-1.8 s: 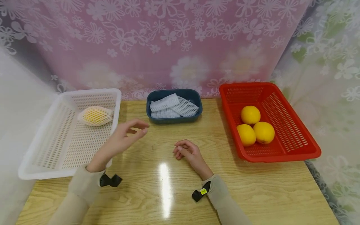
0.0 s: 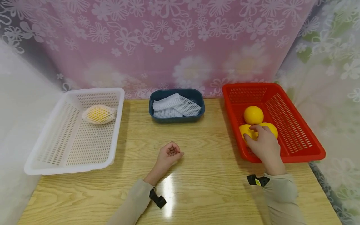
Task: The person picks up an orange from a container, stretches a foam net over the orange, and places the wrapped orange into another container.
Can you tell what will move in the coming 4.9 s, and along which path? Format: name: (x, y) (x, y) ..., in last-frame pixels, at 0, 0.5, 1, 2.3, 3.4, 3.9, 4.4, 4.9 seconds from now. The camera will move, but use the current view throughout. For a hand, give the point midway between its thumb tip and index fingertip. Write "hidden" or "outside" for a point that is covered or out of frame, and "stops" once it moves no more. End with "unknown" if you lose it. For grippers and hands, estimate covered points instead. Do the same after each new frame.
orange: (246, 133) (246, 133) hidden (247, 122) (178, 147) stops
left hand: (185, 152) (185, 153) (186, 153) (186, 153) (185, 144) stops

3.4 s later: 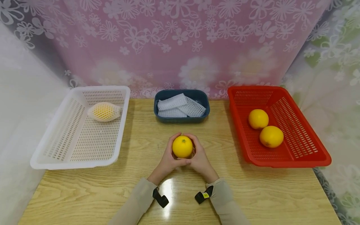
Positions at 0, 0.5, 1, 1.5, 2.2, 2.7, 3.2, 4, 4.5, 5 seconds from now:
white foam net: (172, 102) (172, 102) (172, 102) (172, 102) (172, 102) (172, 102) (172, 102) (173, 103) (176, 102) (181, 106)
left hand: (189, 145) (191, 147) (191, 148) (191, 147) (191, 147) (190, 147) (190, 147) (180, 131) (173, 109) (173, 106)
right hand: (185, 146) (186, 150) (186, 150) (195, 145) (203, 116) (189, 103) (188, 101) (191, 101) (194, 100) (196, 113)

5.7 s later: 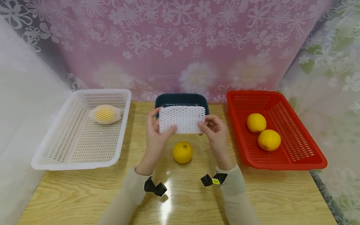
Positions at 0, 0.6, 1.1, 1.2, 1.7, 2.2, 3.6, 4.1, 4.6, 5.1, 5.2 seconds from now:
white foam net: (182, 119) (183, 140) (199, 146) (200, 146) (190, 139) (199, 152) (184, 148) (183, 150) stops
left hand: (173, 117) (187, 128) (191, 136) (190, 137) (180, 137) (195, 144) (181, 136) (180, 137) (180, 140) stops
right hand: (204, 121) (198, 129) (195, 131) (197, 131) (207, 131) (207, 131) (197, 136) (195, 139) (195, 141) stops

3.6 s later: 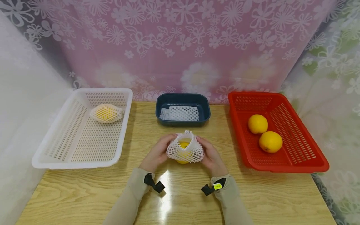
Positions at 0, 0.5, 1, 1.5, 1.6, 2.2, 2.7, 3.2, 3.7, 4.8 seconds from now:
left hand: (182, 136) (181, 137) (181, 141) (182, 141) (181, 140) (180, 139) (179, 137) (191, 148) stops
right hand: (198, 137) (196, 139) (196, 142) (197, 143) (197, 143) (197, 144) (197, 144) (197, 144) (198, 146) (196, 143)

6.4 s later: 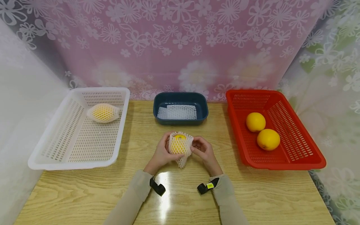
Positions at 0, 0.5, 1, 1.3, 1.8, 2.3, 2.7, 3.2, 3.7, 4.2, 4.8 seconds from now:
right hand: (194, 144) (194, 146) (193, 148) (193, 147) (188, 146) stops

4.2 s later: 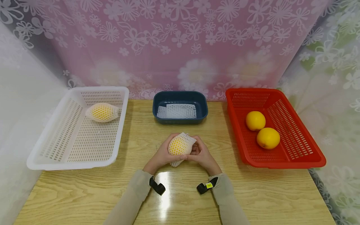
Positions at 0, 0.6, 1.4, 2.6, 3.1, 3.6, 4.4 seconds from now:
orange: (179, 146) (179, 147) (184, 142) (184, 143) (182, 146) (182, 146) (171, 140)
white foam net: (181, 148) (181, 148) (185, 142) (185, 143) (184, 146) (183, 146) (172, 139)
left hand: (188, 144) (186, 143) (184, 138) (185, 140) (186, 140) (185, 142) (176, 137)
right hand: (188, 148) (188, 146) (192, 142) (191, 143) (192, 143) (195, 139) (193, 139)

